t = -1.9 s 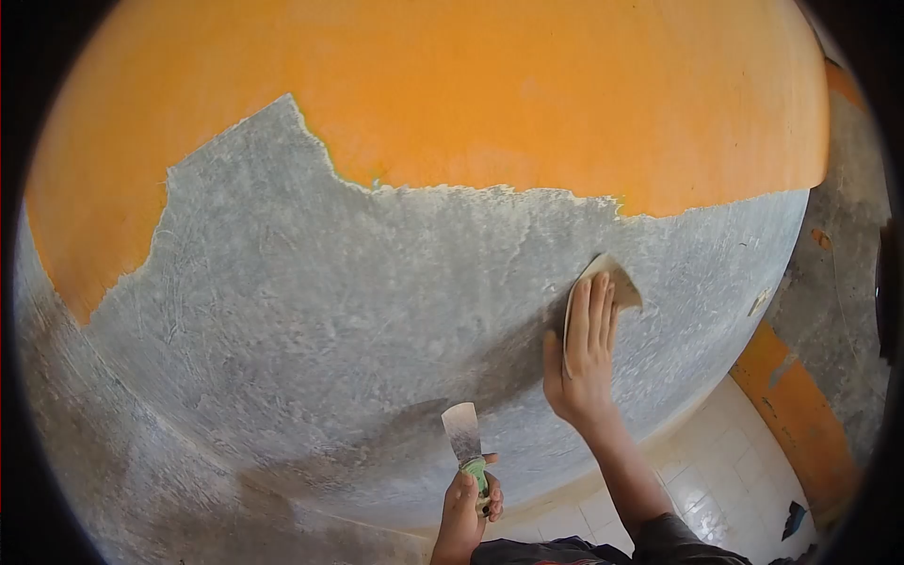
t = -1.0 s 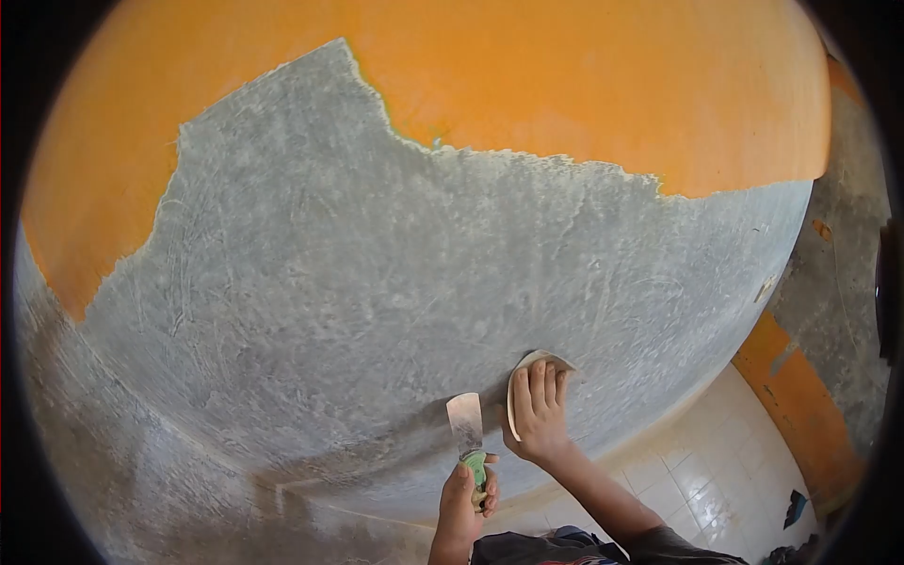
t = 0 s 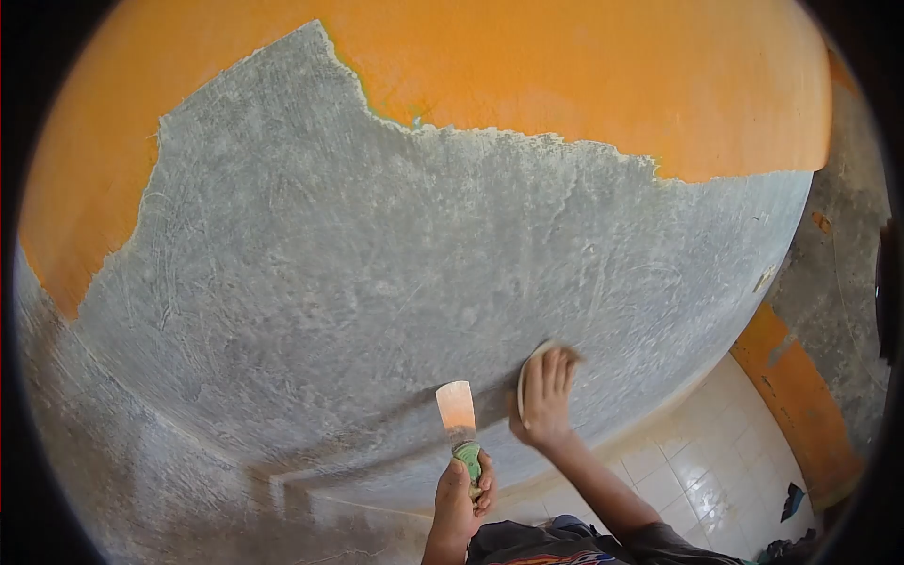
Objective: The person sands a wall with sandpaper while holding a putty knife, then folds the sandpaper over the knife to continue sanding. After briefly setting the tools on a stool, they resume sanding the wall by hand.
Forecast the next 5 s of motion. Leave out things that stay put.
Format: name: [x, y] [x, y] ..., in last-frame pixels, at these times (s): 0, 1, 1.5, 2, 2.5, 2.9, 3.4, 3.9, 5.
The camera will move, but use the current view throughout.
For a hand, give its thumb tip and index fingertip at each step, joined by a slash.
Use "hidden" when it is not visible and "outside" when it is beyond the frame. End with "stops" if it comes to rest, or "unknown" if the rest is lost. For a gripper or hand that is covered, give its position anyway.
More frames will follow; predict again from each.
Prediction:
tan sandpaper sheet: [545, 370] [665, 265] [696, 255] [700, 262] [680, 291] [664, 290] [612, 331] [573, 356] [554, 351]
green-handled putty knife: [463, 439] [530, 422] [580, 401] [606, 390] [613, 383] [600, 389] [560, 413] [506, 439] [492, 432]
left hand: [452, 458]/[486, 462] [538, 437]/[540, 438] [580, 413]/[596, 417] [610, 404]/[618, 402] [616, 394]/[621, 393] [604, 402]/[609, 402] [557, 430]/[581, 431] [498, 460]/[528, 457] [484, 452]/[514, 452]
right hand: [515, 395]/[534, 355] [618, 298]/[657, 255] [657, 282]/[691, 246] [669, 290]/[694, 252] [656, 313]/[678, 273] [634, 322]/[659, 279] [588, 359]/[604, 314] [547, 384]/[565, 341] [514, 383]/[538, 340]

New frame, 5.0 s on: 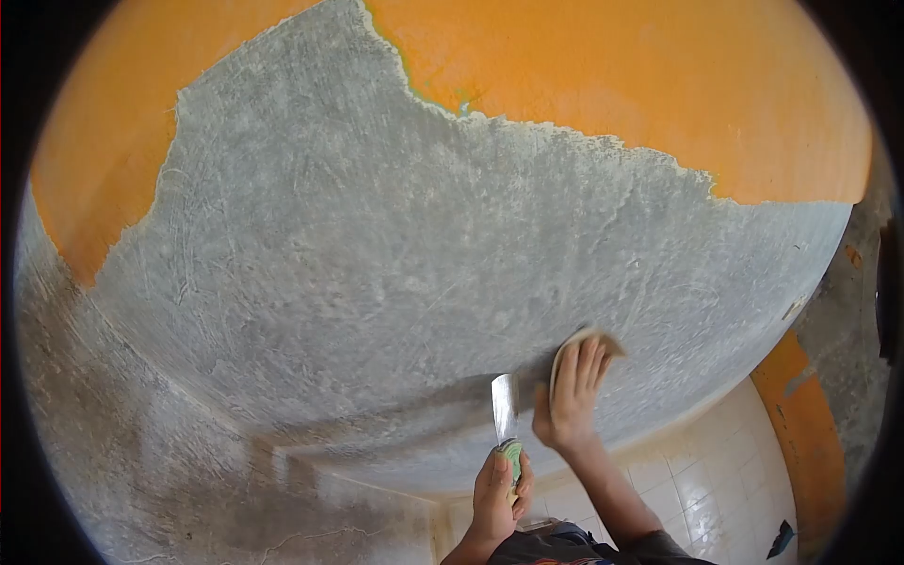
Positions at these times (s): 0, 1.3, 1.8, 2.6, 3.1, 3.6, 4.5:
tan sandpaper sheet: [582, 362] [597, 330] [663, 260] [671, 347] [697, 352] [736, 322] [704, 339]
green-handled putty knife: [508, 438] [463, 449] [505, 444] [600, 419] [648, 401] [658, 395] [642, 400]
left hand: [497, 458]/[527, 459] [458, 467]/[483, 463] [494, 461]/[523, 466] [596, 434]/[612, 439] [646, 412]/[653, 423] [656, 406]/[662, 416] [650, 408]/[646, 412]
right hand: [537, 388]/[567, 348] [548, 357]/[584, 313] [610, 308]/[645, 248] [636, 368]/[670, 335] [666, 366]/[696, 339] [712, 334]/[738, 313] [675, 357]/[703, 322]

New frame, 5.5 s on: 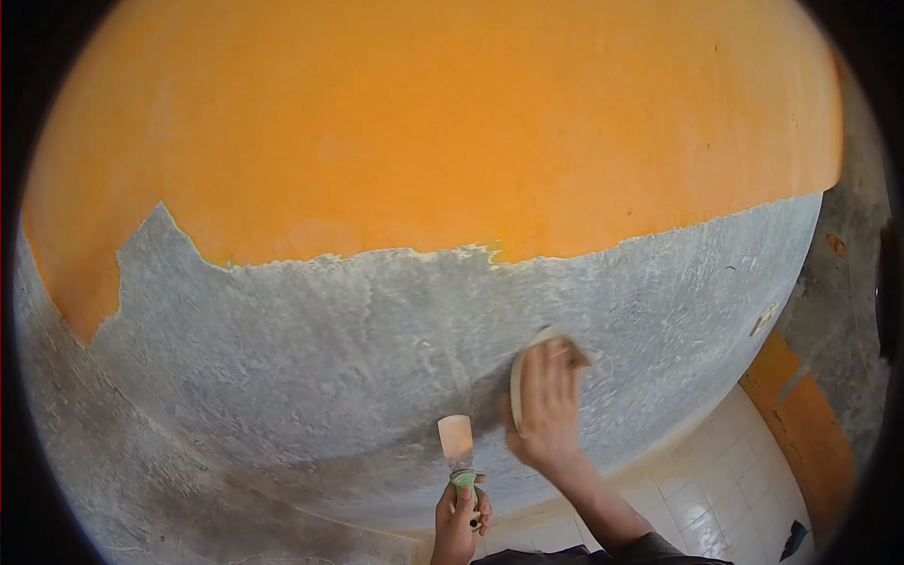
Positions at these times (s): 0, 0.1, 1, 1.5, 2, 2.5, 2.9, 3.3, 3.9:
tan sandpaper sheet: [545, 366] [638, 290] [429, 311] [395, 351] [417, 361] [414, 393] [410, 363] [424, 363] [409, 419]
green-handled putty knife: [462, 470] [446, 475] [368, 476] [326, 454] [334, 453] [338, 462] [338, 468] [348, 472] [343, 474]
left hand: [464, 485]/[479, 481] [447, 489]/[463, 485] [360, 492]/[389, 486] [317, 474]/[352, 467] [324, 470]/[354, 472] [345, 474]/[358, 482] [345, 480]/[356, 491] stops
right hand: [518, 384]/[554, 336] [565, 322]/[617, 278] [386, 357]/[404, 304] [369, 387]/[374, 346] [387, 391]/[402, 353] [393, 416]/[394, 380] [379, 403]/[382, 362] [385, 398]/[400, 358] [388, 439]/[393, 406]

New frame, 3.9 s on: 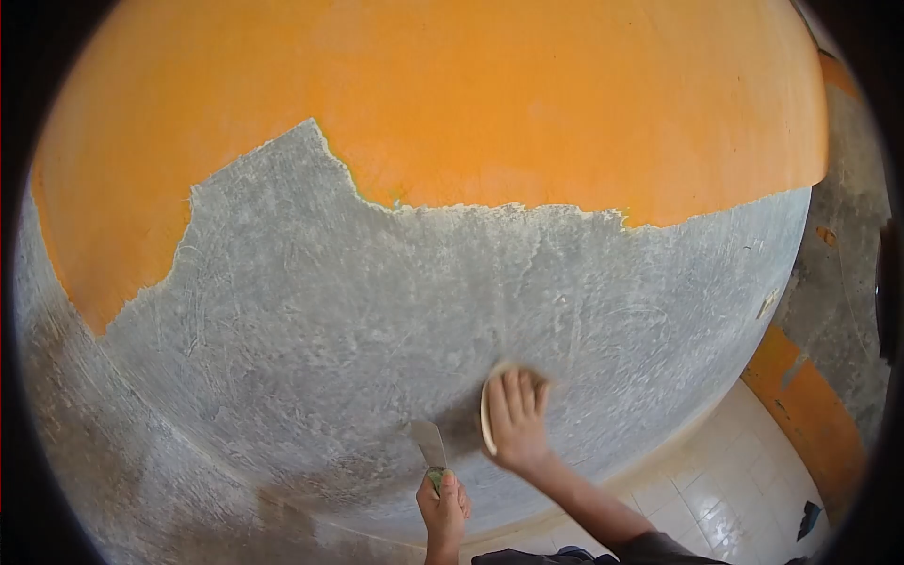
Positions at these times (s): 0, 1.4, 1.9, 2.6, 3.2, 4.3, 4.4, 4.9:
tan sandpaper sheet: [510, 394] [679, 325] [692, 327] [668, 327] [668, 295] [517, 421] [512, 431] [509, 436]
green-handled putty knife: [435, 466] [582, 426] [613, 408] [589, 424] [557, 440] [435, 493] stops
left hand: [446, 470]/[451, 487] [593, 431]/[592, 442] [618, 416]/[620, 416] [602, 434]/[602, 435] [560, 453]/[570, 449] [433, 505]/[451, 498] stops
right hand: [484, 419]/[496, 381] [648, 348]/[675, 317] [665, 346]/[689, 318] [634, 354]/[660, 319] [630, 333]/[659, 292] [496, 435]/[507, 402] [491, 454]/[503, 419] [488, 454]/[499, 425]

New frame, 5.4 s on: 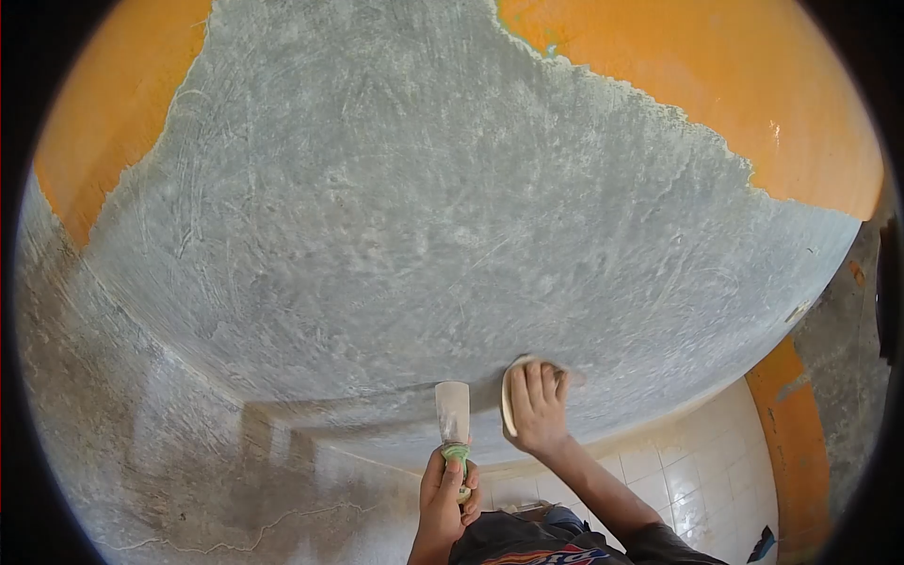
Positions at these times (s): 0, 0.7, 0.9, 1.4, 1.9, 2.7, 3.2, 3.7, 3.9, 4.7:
tan sandpaper sheet: [531, 384] [549, 339] [510, 396] [533, 373] [632, 327] [675, 355] [694, 347] [716, 334] [789, 272] [751, 316]
green-handled putty knife: [455, 442] [447, 442] [446, 442] [445, 441] [479, 434] [608, 408] [647, 399] [663, 392] [665, 391] [685, 385]
left hand: [455, 458]/[469, 442] [449, 458]/[461, 442] [446, 457]/[457, 442] [452, 459]/[458, 451] [481, 456]/[487, 435] [614, 424]/[597, 400] [656, 411]/[639, 393] [671, 403]/[653, 387] [674, 401]/[656, 388] [693, 394]/[676, 382]
right hand: [509, 401]/[515, 365] [513, 361]/[530, 319] [491, 414]/[488, 382] [512, 390]/[515, 350] [585, 350]/[625, 309] [645, 361]/[680, 334] [669, 356]/[696, 326] [692, 349]/[719, 319] [762, 279]/[788, 259] [727, 327]/[751, 303]

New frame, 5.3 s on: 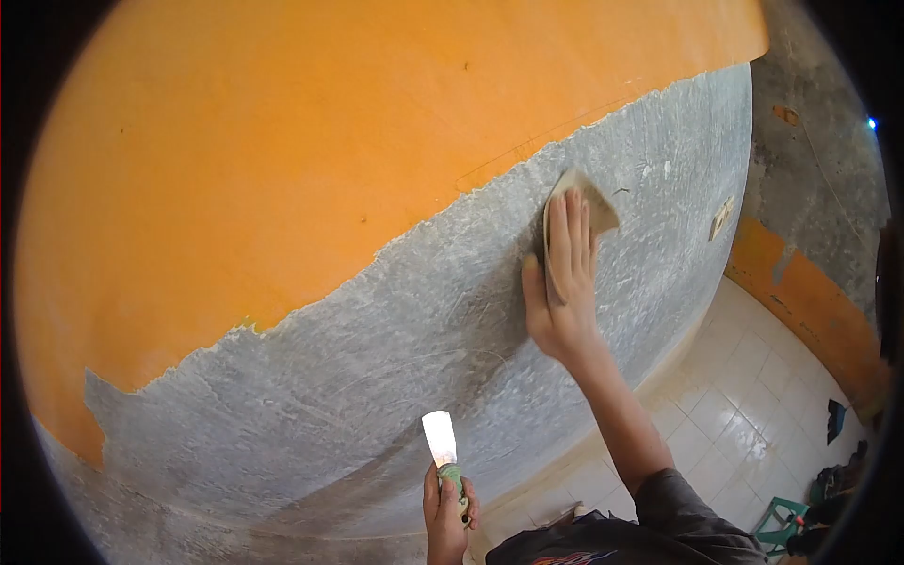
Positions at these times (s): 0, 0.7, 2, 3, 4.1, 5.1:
tan sandpaper sheet: [575, 222] [520, 346] [458, 459] [407, 482] [357, 467] [208, 441]
green-handled putty knife: [448, 465] [425, 480] [372, 508] [340, 526] [337, 523] [308, 527]
left hand: [448, 478]/[445, 459] [423, 493]/[426, 475] [367, 520]/[376, 503] [338, 538]/[345, 522] [332, 534]/[342, 518] [306, 539]/[313, 523]
right hand: [521, 274]/[555, 212] [477, 375]/[505, 338] [435, 473]/[445, 449] [395, 496]/[394, 473] [354, 483]/[344, 454] [241, 471]/[199, 458]

